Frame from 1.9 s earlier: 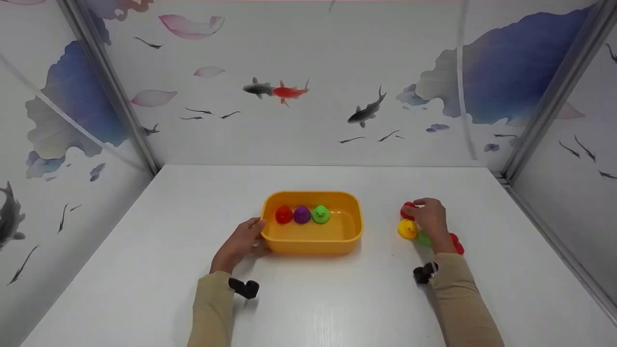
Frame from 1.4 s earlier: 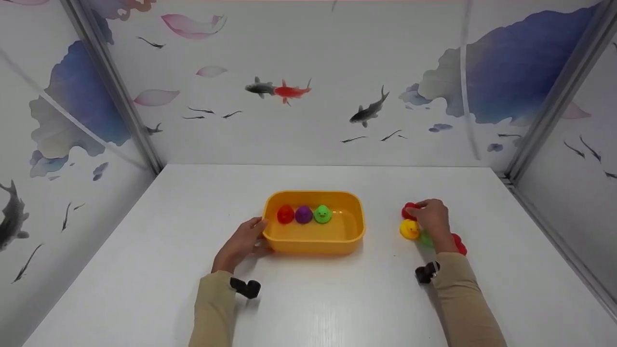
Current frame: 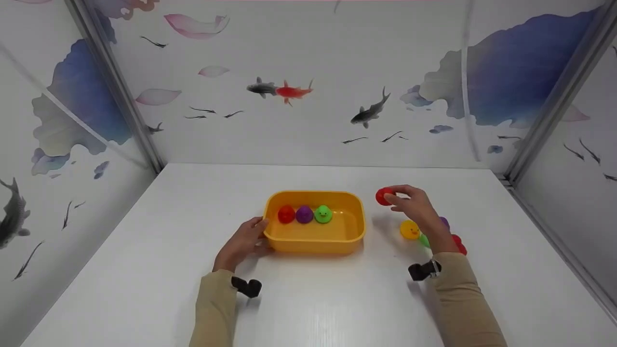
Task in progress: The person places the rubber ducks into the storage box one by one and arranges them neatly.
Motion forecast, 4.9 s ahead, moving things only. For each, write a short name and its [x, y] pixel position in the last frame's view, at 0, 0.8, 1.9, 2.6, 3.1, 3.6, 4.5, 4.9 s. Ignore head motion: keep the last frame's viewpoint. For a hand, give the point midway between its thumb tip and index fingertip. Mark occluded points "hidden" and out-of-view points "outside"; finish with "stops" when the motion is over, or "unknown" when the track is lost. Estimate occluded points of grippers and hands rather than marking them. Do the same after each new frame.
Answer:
red rubber duck: [385, 197] [353, 203] [341, 213] stops
right hand: [390, 193] [359, 201] [345, 209] [350, 209] [370, 206] [406, 206] [417, 223] [415, 226]

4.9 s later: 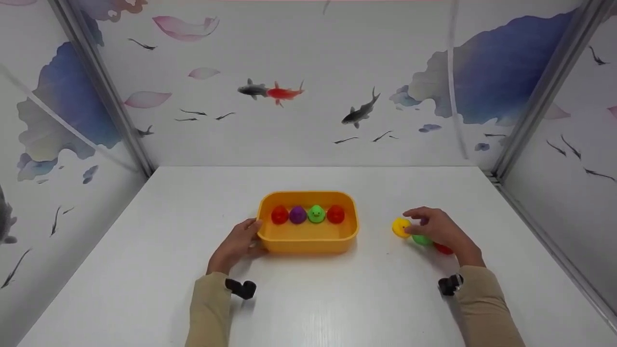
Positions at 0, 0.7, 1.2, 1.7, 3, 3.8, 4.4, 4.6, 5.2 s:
yellow rubber duck: [401, 227] [401, 227] [396, 220] [382, 215] [330, 210] [297, 208] [283, 222] [280, 224] [277, 228]
right hand: [406, 223] [406, 224] [401, 216] [387, 212] [335, 209] [302, 206] [286, 220] [283, 223] [279, 229]

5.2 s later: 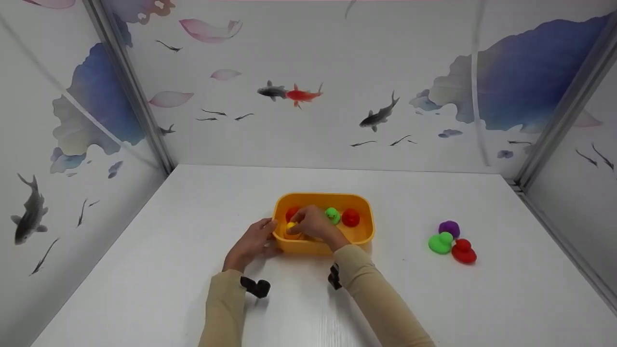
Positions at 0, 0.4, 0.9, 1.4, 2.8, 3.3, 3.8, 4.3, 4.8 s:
right hand: [294, 230] [294, 230] [303, 225] [340, 213] [457, 202] [455, 216] [454, 224] stops

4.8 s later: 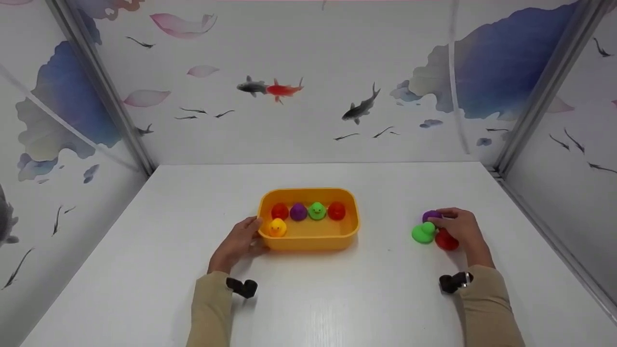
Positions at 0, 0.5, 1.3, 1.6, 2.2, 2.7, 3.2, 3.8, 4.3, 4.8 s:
purple rubber duck: [431, 218] [429, 218] [409, 204] [397, 201] [368, 203] [340, 199] [315, 205] [301, 221] [297, 227] [297, 227]
right hand: [437, 216] [434, 217] [414, 201] [404, 198] [376, 200] [347, 198] [320, 203] [306, 219] [302, 225] [302, 225]

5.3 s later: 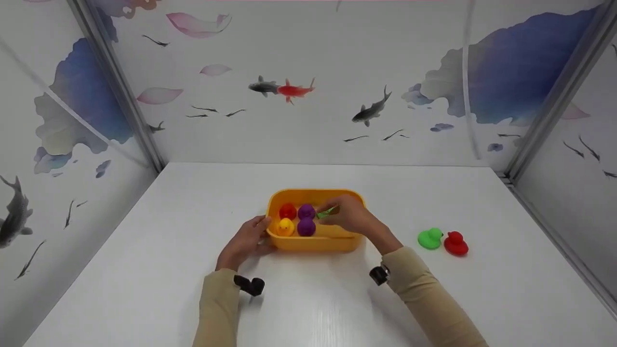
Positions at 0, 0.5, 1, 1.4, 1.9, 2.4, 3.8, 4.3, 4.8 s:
green rubber duck: [430, 239] [430, 239] [430, 239] [430, 239] [430, 239] [430, 239] [431, 238] [424, 226] [406, 223]
right hand: [322, 219] [358, 221] [398, 209] [431, 207] [445, 218] [443, 226] [436, 234] [426, 224] [407, 221]

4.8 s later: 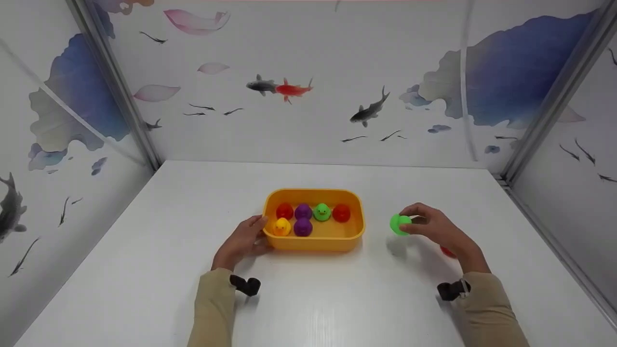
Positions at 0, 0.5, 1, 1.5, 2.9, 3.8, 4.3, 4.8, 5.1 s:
green rubber duck: [401, 225] [385, 221] [363, 216] [344, 211] [324, 222] [321, 228] stops
right hand: [403, 222] [386, 219] [366, 213] [346, 210] [327, 221] [322, 226] [338, 214] [391, 206] [419, 199]

